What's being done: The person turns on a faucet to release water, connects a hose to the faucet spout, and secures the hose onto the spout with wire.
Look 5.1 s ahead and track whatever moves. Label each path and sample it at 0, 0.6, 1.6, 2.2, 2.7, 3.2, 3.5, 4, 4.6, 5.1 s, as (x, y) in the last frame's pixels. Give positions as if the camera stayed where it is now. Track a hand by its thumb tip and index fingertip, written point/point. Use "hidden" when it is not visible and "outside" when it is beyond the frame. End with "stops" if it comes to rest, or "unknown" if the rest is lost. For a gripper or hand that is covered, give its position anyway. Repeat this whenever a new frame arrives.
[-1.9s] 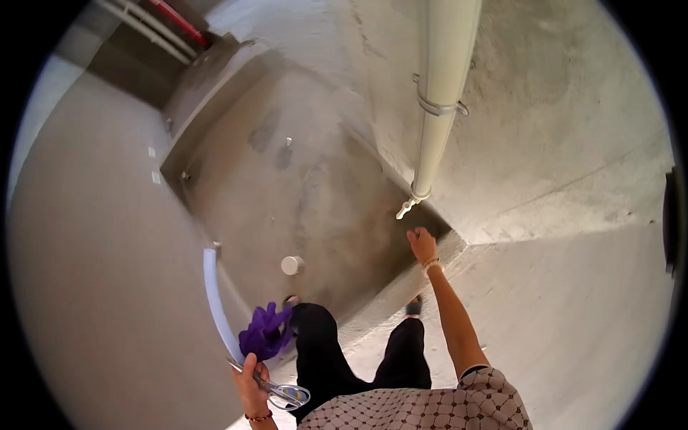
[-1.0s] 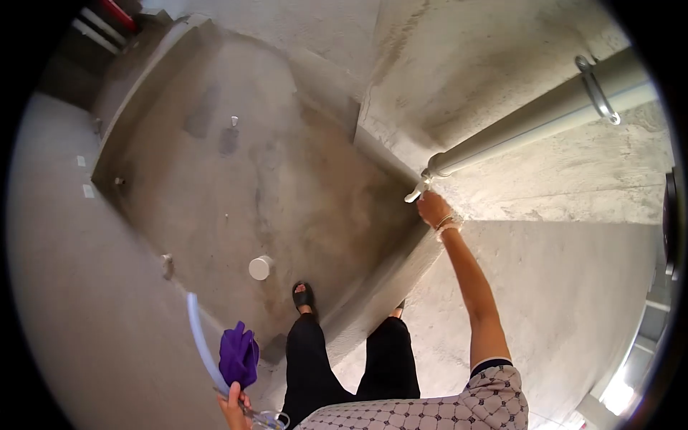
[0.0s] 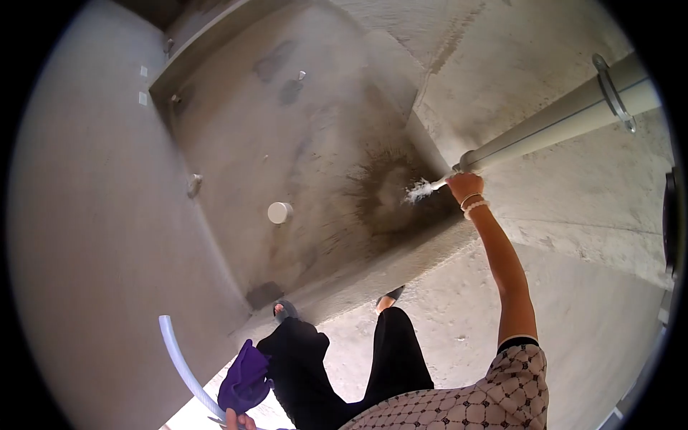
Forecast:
translucent blue hose: (185, 373) (175, 390) (292, 238) (279, 90) (269, 107) (266, 29) (273, 1) (317, 20) outside hidden
purple cloth: (245, 378) (231, 390) (325, 213) (326, 267) (323, 233) (302, 114) (286, 67) (306, 142) (323, 37) outside
metal scissors: hidden outside hidden (200, 111) (169, 135) (196, 51) (207, 44) (232, 32) (203, 9) outside
left hand: (233, 408)/(234, 409) (222, 419)/(225, 421) (208, 229)/(234, 240) (244, 107)/(257, 104) (229, 125)/(240, 125) (240, 39)/(247, 42) (252, 11)/(253, 16) (275, 31)/(287, 33) outside unknown
right hand: (450, 182)/(455, 183) (452, 166)/(447, 177) (322, 171)/(335, 144) (312, 265)/(324, 279) (302, 229)/(319, 240) (292, 113)/(302, 125) (290, 68)/(282, 73) (309, 146)/(296, 150) (277, 15)/(287, 36) outside

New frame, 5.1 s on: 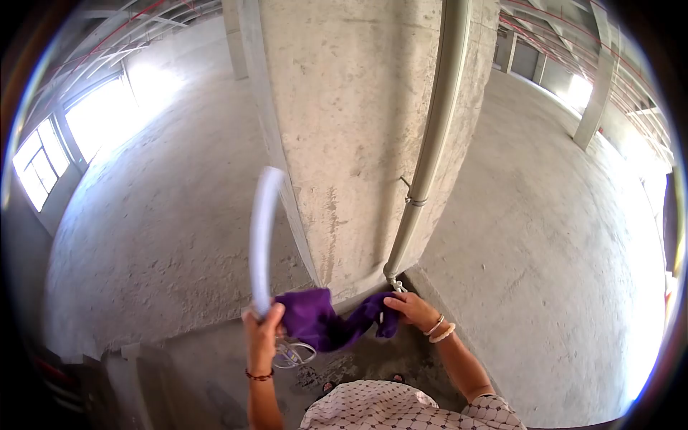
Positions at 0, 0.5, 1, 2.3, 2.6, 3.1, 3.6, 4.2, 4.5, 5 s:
translucent blue hose: (259, 263) (236, 209) (376, 113) (398, 310) (383, 324) (333, 347) (343, 351) (356, 337) (356, 337) (344, 345)
purple cloth: (335, 322) (332, 227) (365, 190) (380, 227) stops
metal scissors: (286, 352) (288, 329) (368, 218) (420, 357) (420, 359) (421, 278) stops
left hand: (279, 304)/(277, 304) (272, 268)/(271, 266) (388, 153)/(379, 156) (420, 332)/(415, 334) (403, 330)/(401, 340) (347, 351)/(347, 358) (357, 357)/(359, 361) (370, 345)/(371, 349) (370, 347)/(371, 351) (360, 353)/(360, 357)
right hand: (386, 297)/(380, 305) (406, 155)/(400, 149) (424, 187)/(422, 188) (412, 367)/(417, 350) (417, 361)/(421, 352) (422, 278)/(422, 277) (424, 271)/(425, 270) (410, 301)/(408, 292) (404, 303)/(401, 299) (402, 303)/(405, 298)

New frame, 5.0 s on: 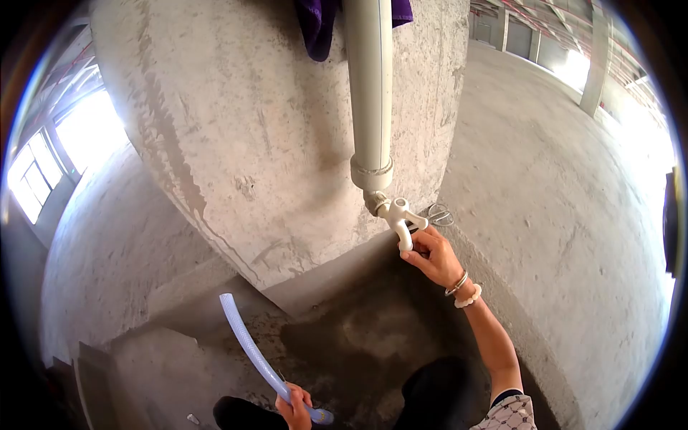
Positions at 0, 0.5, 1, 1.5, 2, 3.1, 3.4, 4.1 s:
translucent blue hose: (261, 364) (254, 365) (245, 370) (249, 367) (269, 359) (307, 349) (302, 352) (307, 351)
small white spout cap: (405, 253) (404, 251) (404, 255) (404, 250) (404, 254) (423, 263) (435, 256) (455, 243)
left hand: (299, 389)/(305, 396) (295, 391)/(301, 399) (286, 393)/(294, 402) (290, 389)/(297, 398) (304, 382)/(310, 391) (324, 379)/(334, 385) (322, 381)/(330, 385) (322, 375)/(330, 384)
right hand: (403, 257)/(409, 246) (395, 253)/(407, 243) (395, 265)/(409, 238) (397, 259)/(408, 247) (394, 256)/(410, 245) (412, 267)/(429, 241) (443, 236)/(458, 224) (453, 248)/(460, 238)

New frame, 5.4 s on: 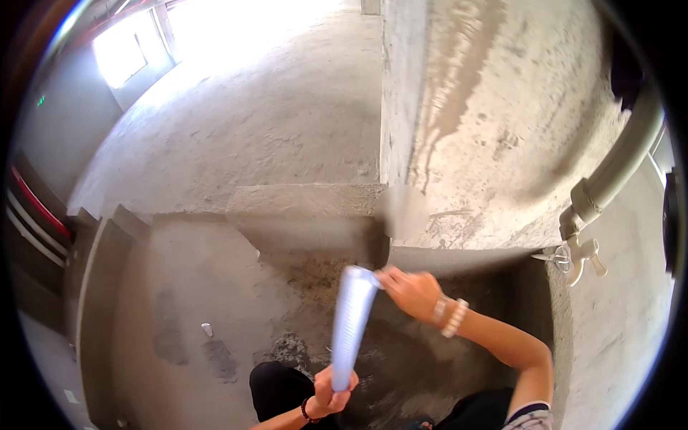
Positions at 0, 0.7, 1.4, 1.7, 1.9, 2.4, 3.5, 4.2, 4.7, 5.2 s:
translucent blue hose: (345, 349) (287, 298) (386, 322) (417, 326) (429, 328) (536, 338) (577, 314) (569, 303) (575, 310) (578, 310)
small white spout cap: hidden (369, 241) (374, 214) (376, 202) (376, 202) hidden hidden hidden hidden hidden
thin silver wire: hidden (277, 326) (355, 306) (385, 308) (402, 310) (463, 319) (604, 236) (599, 234) (601, 236) (603, 240)
left hand: (349, 383)/(350, 385) (300, 327)/(304, 332) (361, 327)/(357, 321) (383, 324)/(386, 319) (396, 326)/(402, 319) (492, 341)/(489, 335) (592, 265)/(605, 250) (587, 260)/(601, 244) (589, 259)/(604, 244) (591, 265)/(604, 251)
right hand: (393, 286)/(385, 276) (333, 241)/(339, 222) (422, 313)/(422, 298) (471, 319)/(467, 307) (493, 314)/(489, 306) (535, 315)/(528, 314) (555, 299)/(559, 299) (551, 294)/(542, 285) (569, 290)/(547, 304) (585, 290)/(550, 305)

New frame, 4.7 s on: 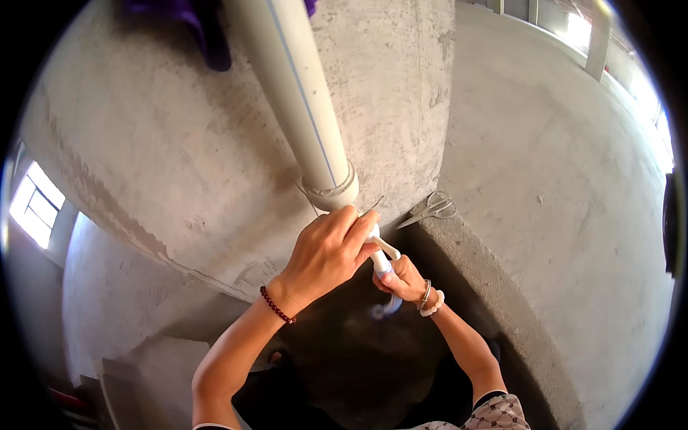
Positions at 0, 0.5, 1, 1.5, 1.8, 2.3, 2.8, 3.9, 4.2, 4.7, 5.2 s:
translucent blue hose: (396, 297) (379, 304) (396, 304) (396, 304) (390, 293) (383, 277) (392, 294) (394, 306) (407, 323) (411, 312) (413, 294)
thin silver wire: (371, 209) (374, 211) (366, 209) (371, 206) (372, 203) (371, 201) (376, 200) (325, 207) (311, 209) (372, 203) (372, 202)
left hand: (371, 242)/(375, 216) (376, 247)/(380, 225) (379, 247)/(381, 224) (385, 250)/(381, 220) (388, 234)/(367, 228) (384, 226)/(363, 227) (391, 224)/(367, 228) (387, 231)/(368, 231) (388, 232)/(364, 233) (388, 228)/(368, 230) (389, 227)/(369, 227)
right hand: (382, 277)/(384, 291) (392, 273)/(379, 294) (478, 254)/(478, 240) (476, 265)/(478, 251) (373, 285)/(380, 271) (375, 273)/(377, 273) (388, 263)/(383, 295) (376, 287)/(385, 274) (382, 279)/(380, 287) (371, 288)/(383, 288) (364, 273)/(377, 268)

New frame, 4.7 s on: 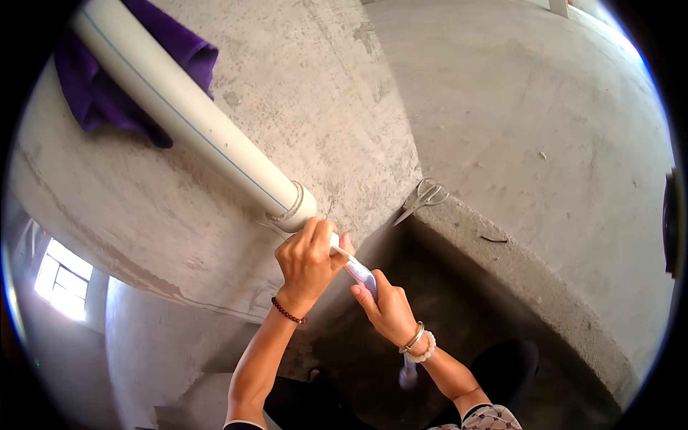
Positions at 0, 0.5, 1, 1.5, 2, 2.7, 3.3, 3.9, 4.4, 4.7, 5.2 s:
translucent blue hose: (385, 307) (384, 289) (396, 314) (395, 322) (382, 323) (374, 321) (354, 315) (369, 305) stops
thin silver wire: (327, 213) (327, 212) (331, 212) (323, 214) (326, 217) (306, 244) (291, 265) (332, 291) (351, 311) (359, 316) (346, 274)
left hand: (347, 232)/(330, 238) (348, 231)/(332, 235) (350, 232)/(332, 235) (346, 235)/(323, 243) (357, 245)/(330, 238) (326, 252)/(317, 230) (290, 276)/(296, 254) (313, 290)/(308, 289) (345, 315)/(339, 316) (324, 319)/(333, 307) (348, 281)/(337, 269)
right hand: (352, 291)/(368, 288) (342, 278)/(358, 270) (346, 277)/(348, 269) (336, 280)/(351, 278) (340, 293)/(351, 290) (338, 269)/(353, 250) (356, 268)/(353, 247) (387, 307)/(379, 298) (376, 318)/(384, 309) (382, 311)/(379, 302) (378, 270)/(363, 263)

